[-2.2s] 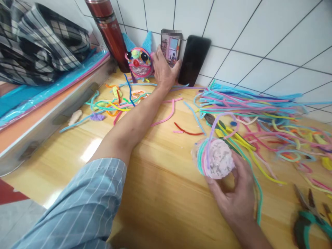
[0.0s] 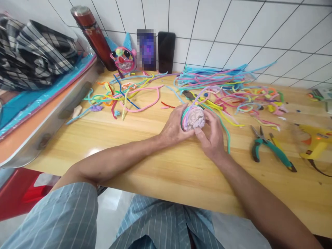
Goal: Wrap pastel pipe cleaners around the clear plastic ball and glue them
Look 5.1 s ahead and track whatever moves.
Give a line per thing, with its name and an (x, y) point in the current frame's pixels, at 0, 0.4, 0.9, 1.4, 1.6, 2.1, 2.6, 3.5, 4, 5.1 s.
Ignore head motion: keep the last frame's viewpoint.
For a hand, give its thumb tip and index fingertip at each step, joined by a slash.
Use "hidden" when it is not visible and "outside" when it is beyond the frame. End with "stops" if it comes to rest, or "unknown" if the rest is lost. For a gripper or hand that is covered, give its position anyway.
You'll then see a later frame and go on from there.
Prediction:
clear plastic ball wrapped with pastel pipe cleaners: (192, 118) (195, 119) (200, 121) (199, 125) (199, 126) (199, 126) (199, 126) (200, 127) (198, 127) (197, 127)
long lavender pipe cleaner: (196, 102) (202, 101) (211, 105) (213, 111) (214, 113) (217, 114) (222, 116) (221, 117) (219, 119) (212, 114)
left hand: (197, 133)/(188, 104) (197, 136)/(191, 104) (201, 135)/(203, 108) (198, 135)/(205, 114) (199, 136)/(206, 115) (198, 138)/(207, 117) (202, 138)/(206, 117) (202, 137)/(205, 118) (201, 137)/(205, 120) (198, 134)/(199, 117)
right hand: (194, 130)/(202, 111) (196, 128)/(202, 111) (203, 125)/(206, 110) (208, 124)/(208, 113) (207, 124)/(208, 117) (206, 125)/(210, 119) (204, 126)/(209, 114) (206, 125)/(210, 121) (203, 127)/(208, 122) (213, 123)/(216, 119)

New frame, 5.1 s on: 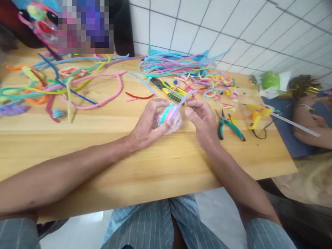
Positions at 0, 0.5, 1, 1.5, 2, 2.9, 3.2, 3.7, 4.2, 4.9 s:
yellow hot glue gun: (258, 113) (258, 113) (272, 109) (294, 103) (261, 109) (209, 124) (208, 123) (207, 122) (208, 122) (210, 121)
long lavender pipe cleaner: (183, 102) (183, 101) (184, 100) (184, 99) (191, 102) (180, 87) (181, 87) (180, 88) (180, 86) (180, 85)
left hand: (171, 124)/(170, 106) (170, 123)/(169, 105) (169, 122)/(169, 104) (169, 121)/(169, 104) (174, 126)/(172, 104) (173, 127)/(172, 101) stops
right hand: (184, 111)/(187, 106) (253, 123)/(266, 125) unknown

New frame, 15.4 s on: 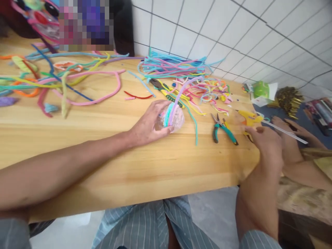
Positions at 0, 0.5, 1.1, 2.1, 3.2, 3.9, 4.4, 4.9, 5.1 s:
long lavender pipe cleaner: hidden (187, 95) (199, 103) (199, 107) (197, 102) (198, 102) (195, 97) (194, 99) (192, 99)
left hand: (171, 131)/(172, 104) (173, 132)/(176, 106) (173, 132)/(177, 107) (173, 134)/(177, 105) (172, 128)/(179, 106) stops
right hand: (238, 124)/(255, 133) (170, 115)/(174, 111) (178, 116)/(179, 117) (175, 123)/(177, 125) (173, 121)/(182, 126) (176, 118)/(180, 123) (175, 120)/(180, 125) stops

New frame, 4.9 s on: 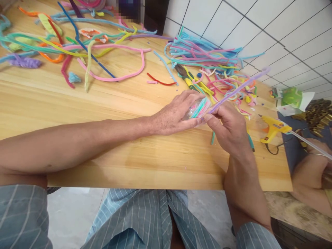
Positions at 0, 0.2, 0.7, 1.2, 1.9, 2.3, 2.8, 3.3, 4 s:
long lavender pipe cleaner: (233, 93) (231, 93) (235, 97) (232, 96) (235, 97) (235, 97) (235, 97) (228, 100) (216, 95)
left hand: (203, 125)/(209, 100) (202, 124)/(209, 100) (200, 126)/(208, 100) (199, 126)/(208, 100) (198, 128)/(209, 101) (203, 127)/(209, 101) (205, 122)/(208, 101) (201, 122)/(206, 103) (202, 118)/(204, 98)
right hand: (204, 114)/(209, 123) (202, 114)/(207, 122) (207, 110)/(208, 113) (204, 110)/(208, 113) (203, 110)/(208, 110) (201, 110)/(207, 110) (200, 110)/(206, 111) (206, 110)/(207, 108) (221, 101)/(225, 112)

